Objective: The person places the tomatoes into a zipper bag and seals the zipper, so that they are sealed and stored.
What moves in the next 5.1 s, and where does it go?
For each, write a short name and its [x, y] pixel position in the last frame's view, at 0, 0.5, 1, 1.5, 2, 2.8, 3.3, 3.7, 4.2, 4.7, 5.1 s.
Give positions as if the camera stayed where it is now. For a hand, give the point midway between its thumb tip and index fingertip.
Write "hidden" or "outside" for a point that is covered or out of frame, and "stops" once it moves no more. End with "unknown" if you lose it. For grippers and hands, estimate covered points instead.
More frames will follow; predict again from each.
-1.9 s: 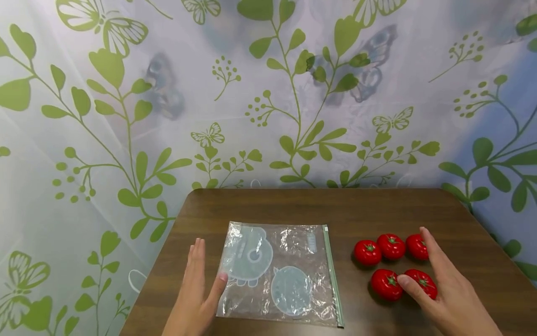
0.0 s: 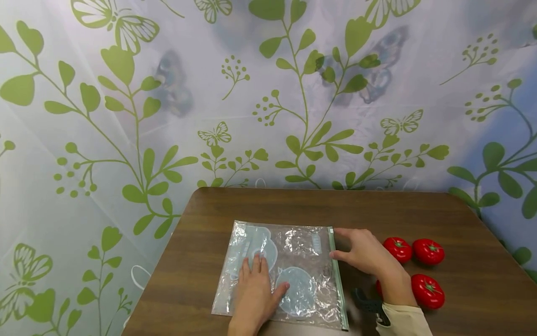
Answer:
clear zipper bag with green seal: [281, 274] [279, 270] [275, 273] [273, 274] [270, 274] [266, 268] [264, 265] stops
left hand: [279, 272] [277, 274] [272, 272] [270, 272] [269, 274] [267, 266] [295, 270] [320, 279] [330, 284] [319, 278] [311, 287]
right hand: [336, 245] [335, 245] [334, 248] [335, 257] [324, 254] [321, 251] stops

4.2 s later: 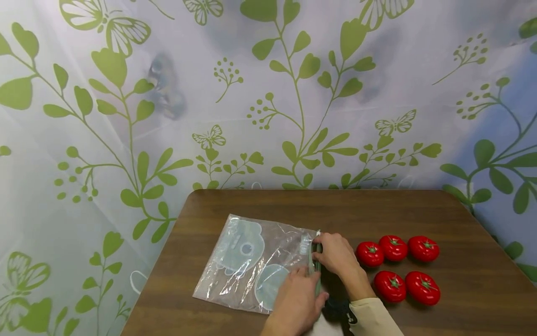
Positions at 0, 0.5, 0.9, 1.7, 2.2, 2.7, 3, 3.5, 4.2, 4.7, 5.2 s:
left hand: [328, 285] [317, 279] [309, 288] [306, 282] [303, 278] stops
right hand: [317, 252] [317, 252] [317, 252] [316, 247] [314, 243] [325, 241] [337, 245] [370, 255] [404, 266] [432, 276] [456, 285]

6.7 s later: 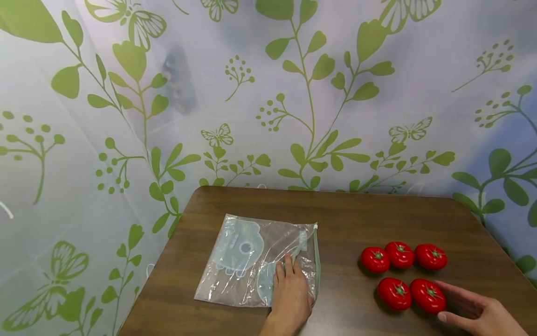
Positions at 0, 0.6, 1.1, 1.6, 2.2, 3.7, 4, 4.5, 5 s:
red tomato: [428, 296] [431, 296] [437, 294] [419, 283] [386, 269] [319, 266] [313, 270] [307, 271] [300, 267]
right hand: [442, 297] [443, 298] [449, 294] [431, 282] [399, 270] [327, 265] [320, 270] [313, 271] [304, 268]

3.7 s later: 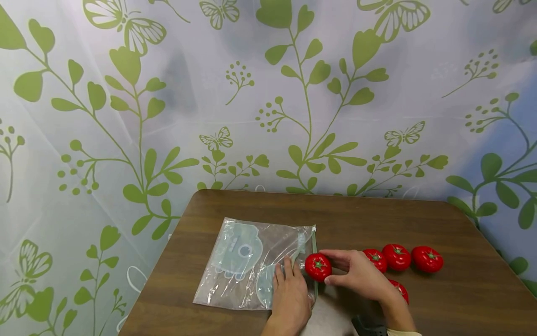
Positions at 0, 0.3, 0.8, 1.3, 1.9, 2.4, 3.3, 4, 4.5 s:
red tomato: [318, 267] [312, 271] [307, 271] [299, 268] [277, 262] stops
left hand: [306, 282] [307, 281] [306, 279] [303, 277] [295, 265] [294, 268] stops
right hand: [326, 266] [319, 272] [312, 272] [304, 269] [293, 273] [303, 267] [388, 279] [420, 294] [414, 295]

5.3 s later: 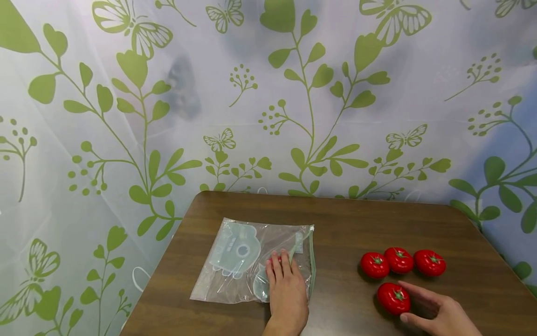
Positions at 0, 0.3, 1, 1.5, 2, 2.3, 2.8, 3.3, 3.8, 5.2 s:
red tomato: [394, 299] [393, 298] [387, 295] [364, 283] [343, 272] [333, 270] [315, 270] [306, 273] [303, 270] [271, 274]
right hand: [406, 300] [405, 300] [400, 297] [375, 283] [352, 273] [341, 270] [323, 270] [312, 272] [308, 271] [293, 275]

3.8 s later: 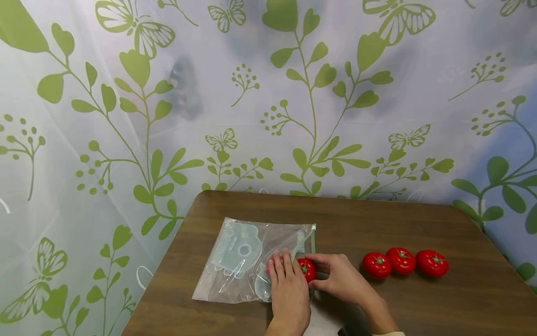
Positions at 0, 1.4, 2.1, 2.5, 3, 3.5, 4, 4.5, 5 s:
red tomato: [305, 271] [273, 274] stops
left hand: [301, 272] [301, 270] [302, 270] [302, 271] [302, 272] [303, 273] [305, 278] [304, 277] [306, 283]
right hand: [310, 272] [295, 275] [345, 264] [401, 267] [458, 271] [472, 273] [454, 265] [446, 265] [453, 270]

